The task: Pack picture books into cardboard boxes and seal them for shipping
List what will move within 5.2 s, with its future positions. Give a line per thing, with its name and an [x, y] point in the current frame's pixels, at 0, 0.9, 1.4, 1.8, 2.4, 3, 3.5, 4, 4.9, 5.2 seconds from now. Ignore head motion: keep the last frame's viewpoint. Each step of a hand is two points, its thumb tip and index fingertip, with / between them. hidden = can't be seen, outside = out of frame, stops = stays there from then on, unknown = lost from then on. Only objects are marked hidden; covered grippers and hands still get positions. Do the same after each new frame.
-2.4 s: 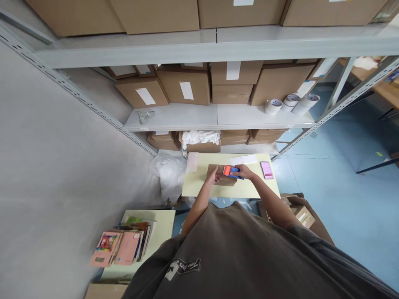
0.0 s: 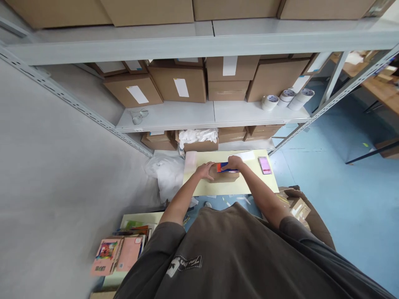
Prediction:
orange and blue tape dispenser: [225, 167] [234, 166] [232, 166] [233, 168] [227, 167] [222, 167] [222, 167] [222, 167] [261, 167] [260, 167]
left hand: [211, 181]/[214, 164] [214, 180]/[215, 163] [218, 179]/[217, 165] [218, 163]/[221, 168] [207, 166]/[204, 166] [207, 170]/[206, 172] unknown
right hand: [223, 169]/[231, 164] [231, 166]/[239, 166] [230, 168]/[234, 168] [233, 169]/[236, 168] [225, 169]/[233, 168] [217, 170]/[226, 168] [217, 170]/[226, 168] [218, 170]/[226, 168] [258, 169]/[265, 167] [258, 170]/[265, 166]

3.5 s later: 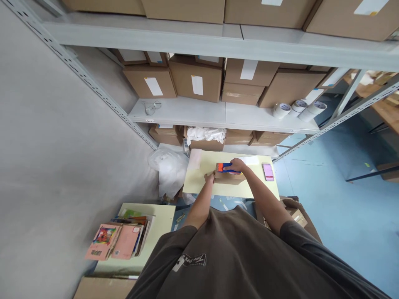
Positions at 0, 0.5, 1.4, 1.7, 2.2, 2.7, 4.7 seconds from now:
orange and blue tape dispenser: [227, 168] [227, 168] [268, 173] [268, 173] [258, 178] [261, 183] [261, 183]
right hand: [222, 170]/[231, 169] [223, 170]/[231, 169] [262, 174]/[270, 173] [262, 176]/[269, 172] [253, 178]/[257, 179] [246, 171]/[245, 171] [232, 180]/[234, 173]

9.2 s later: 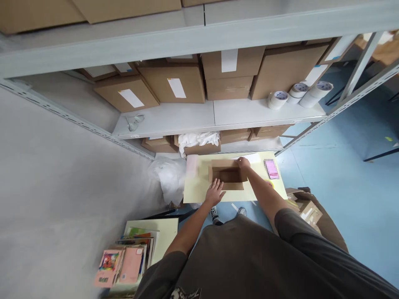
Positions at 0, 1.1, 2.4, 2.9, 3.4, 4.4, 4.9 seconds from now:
pale pink wrapped book packet: [192, 165] [192, 165] [189, 166] [192, 164] [187, 166] [231, 173] [225, 177]
left hand: [224, 191]/[224, 182] [218, 185]/[209, 166] [192, 170]/[190, 166] unknown
right hand: [237, 160]/[237, 158] [234, 188]/[231, 165] [204, 168]/[207, 158] [190, 175]/[192, 168] [189, 168]/[191, 161] [237, 162]/[234, 152] [251, 175]/[252, 168]

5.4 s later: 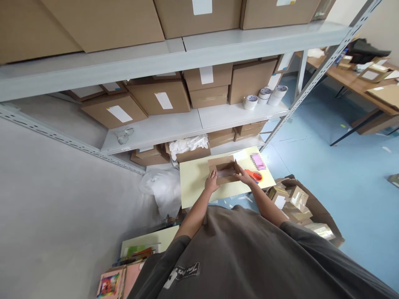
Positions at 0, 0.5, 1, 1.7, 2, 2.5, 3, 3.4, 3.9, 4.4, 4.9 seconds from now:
small brown cardboard box: [225, 170] [213, 172] [214, 172] [213, 176] [213, 176] [223, 175] [224, 175] [225, 175] [226, 176] stops
orange and blue tape dispenser: [252, 176] [252, 176] [252, 176] [252, 176] [252, 176] [251, 174] [249, 175] [249, 171] [234, 176] [236, 173] [242, 175]
left hand: [223, 186]/[218, 171] [209, 179]/[207, 173] [211, 179]/[204, 162] [207, 181]/[206, 174] [209, 181]/[208, 173] [220, 181]/[217, 174] [219, 181]/[217, 174] [221, 182]/[219, 174] [222, 183]/[220, 175] [222, 180]/[220, 173] [237, 174]/[235, 174]
right hand: [233, 175]/[234, 165] [222, 178]/[223, 175] [222, 177]/[226, 165] [223, 177]/[222, 170] [222, 176]/[222, 170] [258, 174]/[256, 166] [250, 181]/[250, 177] [250, 174]/[250, 169] [233, 179]/[235, 177] [237, 177]/[237, 175] [247, 180]/[245, 178]

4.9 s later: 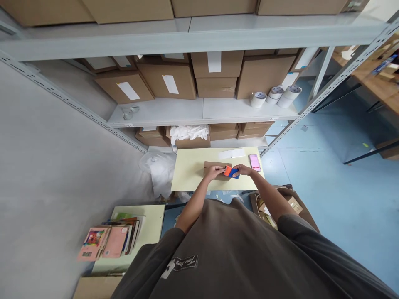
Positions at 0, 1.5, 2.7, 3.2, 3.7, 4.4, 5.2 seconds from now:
small brown cardboard box: [218, 171] [218, 171] [218, 173] [219, 172] [222, 171] [207, 168] [224, 170]
orange and blue tape dispenser: [231, 172] [220, 169] [216, 169] [218, 169] [254, 170] [214, 166] [233, 167]
left hand: [225, 170]/[224, 169] [196, 165]/[198, 167] [203, 169]/[201, 168] [209, 166]/[210, 168] [212, 165]/[213, 167] [193, 166]/[195, 169] [215, 163]/[215, 162]
right hand: [233, 178]/[233, 175] [218, 171]/[224, 170] [213, 172]/[220, 170] [213, 173]/[222, 169] [251, 173]/[259, 172] [211, 169]/[220, 166] [230, 171]/[239, 167]

